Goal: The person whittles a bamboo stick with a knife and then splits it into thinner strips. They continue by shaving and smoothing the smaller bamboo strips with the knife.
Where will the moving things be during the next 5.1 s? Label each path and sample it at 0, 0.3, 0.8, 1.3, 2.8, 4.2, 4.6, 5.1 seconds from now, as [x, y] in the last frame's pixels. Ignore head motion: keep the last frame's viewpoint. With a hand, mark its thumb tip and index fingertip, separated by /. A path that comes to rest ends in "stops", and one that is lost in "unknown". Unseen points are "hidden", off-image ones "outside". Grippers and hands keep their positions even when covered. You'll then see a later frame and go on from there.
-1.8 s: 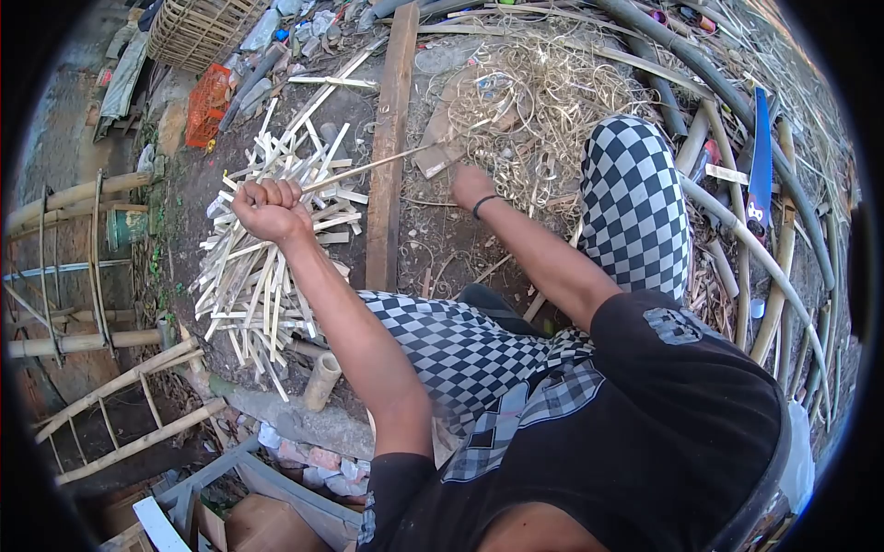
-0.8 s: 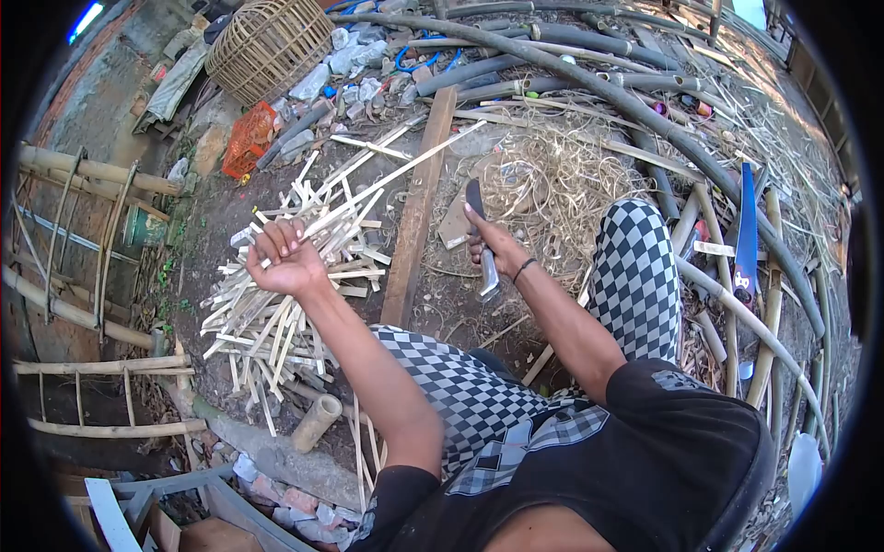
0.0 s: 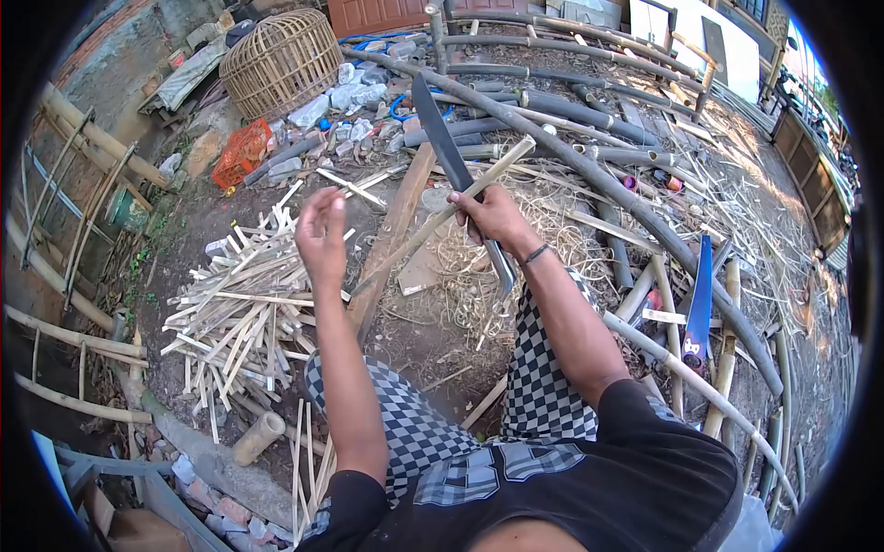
large knife with metal handle: [460, 177] [435, 196] [416, 214] [440, 218] [410, 274] [418, 294] [437, 304] [448, 328]
thin bamboo strip: [442, 217] [454, 203] [424, 233] [383, 229] [361, 262] [347, 261] stops
left hand: [340, 197]/[333, 185] [449, 207]/[435, 175] [428, 201]/[424, 193] [367, 195]/[354, 198] [320, 195]/[345, 224] [289, 221]/[315, 248] stops
right hand: [452, 192]/[460, 210] [440, 217]/[449, 229] [421, 239]/[427, 237] [425, 221]/[436, 230] [413, 279]/[420, 275] [423, 310]/[427, 299] [442, 313]/[444, 309] [442, 331]/[440, 335]

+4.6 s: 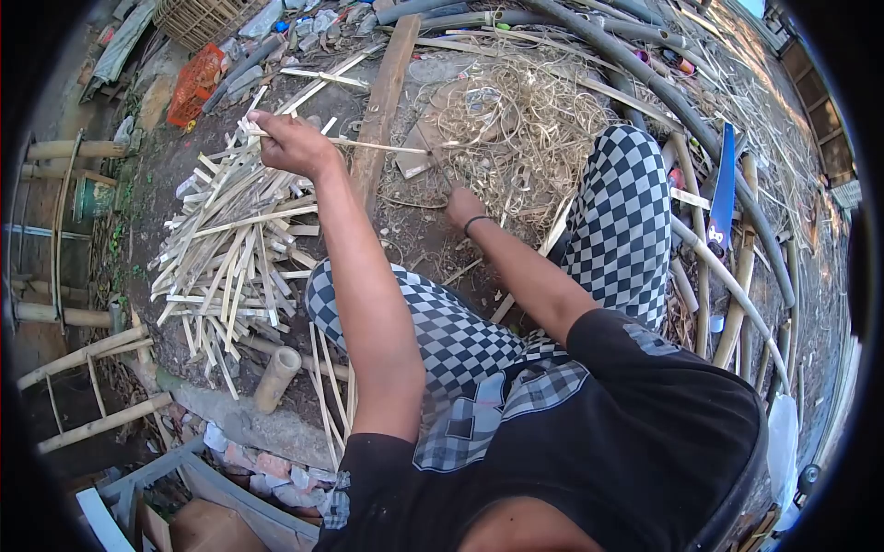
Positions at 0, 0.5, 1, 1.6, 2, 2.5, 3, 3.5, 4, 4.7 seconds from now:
large knife with metal handle: [446, 184] [462, 210] [469, 180] outside outside outside outside outside outside outside
thin bamboo strip: [340, 141] [338, 145] [318, 134] outside [486, 5] [473, 53] [474, 70] [475, 75] stops
left hand: [249, 109]/[286, 136] [251, 106]/[289, 137] [211, 141]/[251, 114] [229, 143]/[250, 103] [390, 87]/[369, 65] [463, 87]/[477, 88] [461, 82]/[492, 94] [467, 83]/[492, 95] [474, 91]/[482, 97] [452, 84]/[473, 95]
right hand: [453, 193]/[454, 188] [456, 214]/[454, 219] [461, 173]/[457, 175] outside outside outside/[501, 9] outside/[490, 14] [470, 4]/[479, 15] [471, 8]/[471, 16] [487, 2]/[485, 10]

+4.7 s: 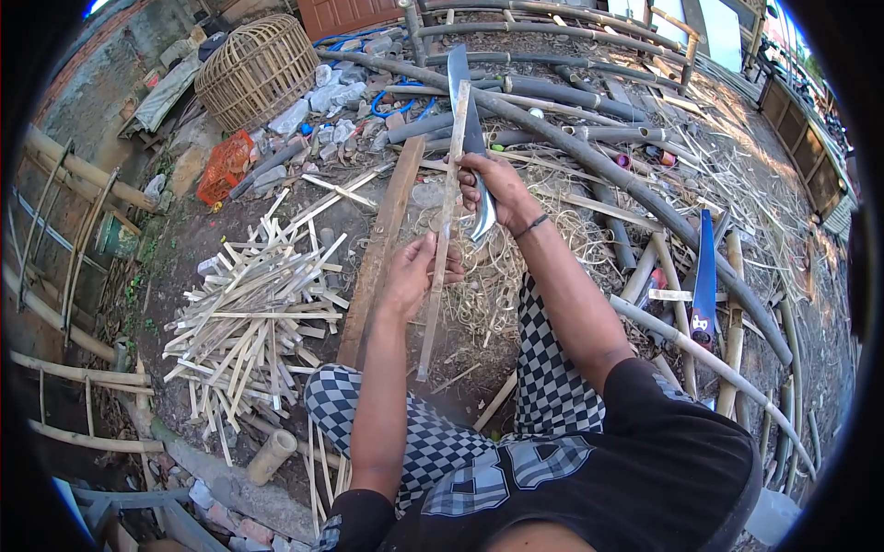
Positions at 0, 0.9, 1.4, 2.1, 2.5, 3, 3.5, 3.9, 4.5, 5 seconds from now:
large knife with metal handle: [472, 144] [496, 138] [499, 139] [501, 142] [497, 146] [501, 144] [495, 147] [493, 149] [490, 172] [473, 179]
thin bamboo strip: [446, 224] [455, 207] [453, 213] [423, 205] [413, 201] [400, 192] [391, 191] [386, 194] [339, 217] [341, 252]
left hand: [431, 230]/[449, 238] [446, 250]/[453, 251] [438, 245]/[456, 252] [448, 263]/[439, 247] [384, 224]/[369, 201] [345, 235]/[332, 215] [317, 234]/[314, 225] [314, 236]/[312, 227] [271, 244]/[279, 237] [322, 234]/[324, 232]
right hand: [460, 155]/[458, 162] [482, 139]/[479, 146] [474, 140]/[483, 147] [488, 130]/[492, 141] [485, 132]/[490, 141] [490, 129]/[492, 137] [483, 136]/[487, 143] [479, 139]/[483, 145] [482, 148]/[487, 153] [457, 165]/[458, 176]

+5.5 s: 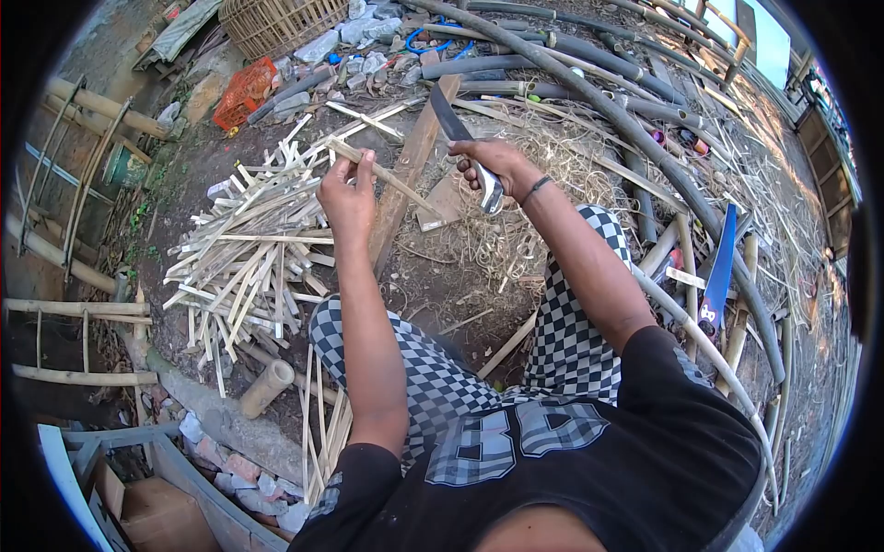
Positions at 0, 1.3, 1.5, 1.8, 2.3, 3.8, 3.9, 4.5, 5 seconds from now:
large knife with metal handle: [463, 141] [468, 147] [467, 146] [449, 150] [391, 184] [436, 203] [437, 203] [444, 219] [450, 231]
thin bamboo strip: [385, 177] [384, 200] [387, 194] [393, 193] [384, 193] [382, 196] [383, 196] [376, 195] [371, 195]
left hand: [369, 151]/[366, 149] [323, 160]/[344, 160] [314, 169]/[332, 167] [332, 160]/[348, 158] [313, 154]/[349, 155] [297, 163]/[330, 185] [298, 164]/[331, 184] [291, 158]/[327, 176] [295, 152]/[331, 169]
right hand: [452, 145]/[455, 151] [454, 145]/[457, 153] [454, 146]/[457, 154] [443, 166]/[445, 162] [409, 201]/[420, 207] [448, 226]/[451, 229] [448, 227]/[449, 231] [443, 249]/[454, 234] [446, 259]/[462, 245]

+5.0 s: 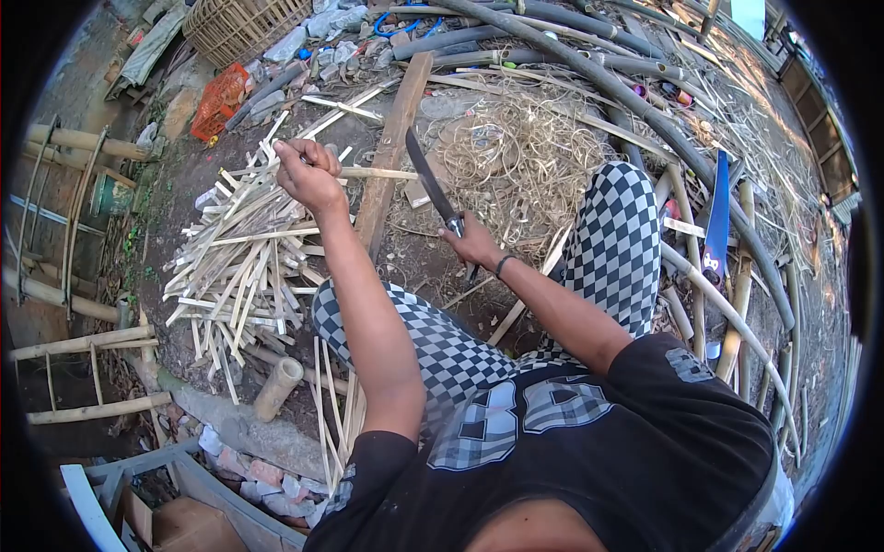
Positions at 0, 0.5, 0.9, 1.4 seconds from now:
large knife with metal handle: [441, 201] [440, 206] [439, 214] [418, 210]
right hand: [440, 230]/[454, 215] [448, 251]/[458, 229] [445, 252]/[457, 243] [433, 244]/[446, 232]

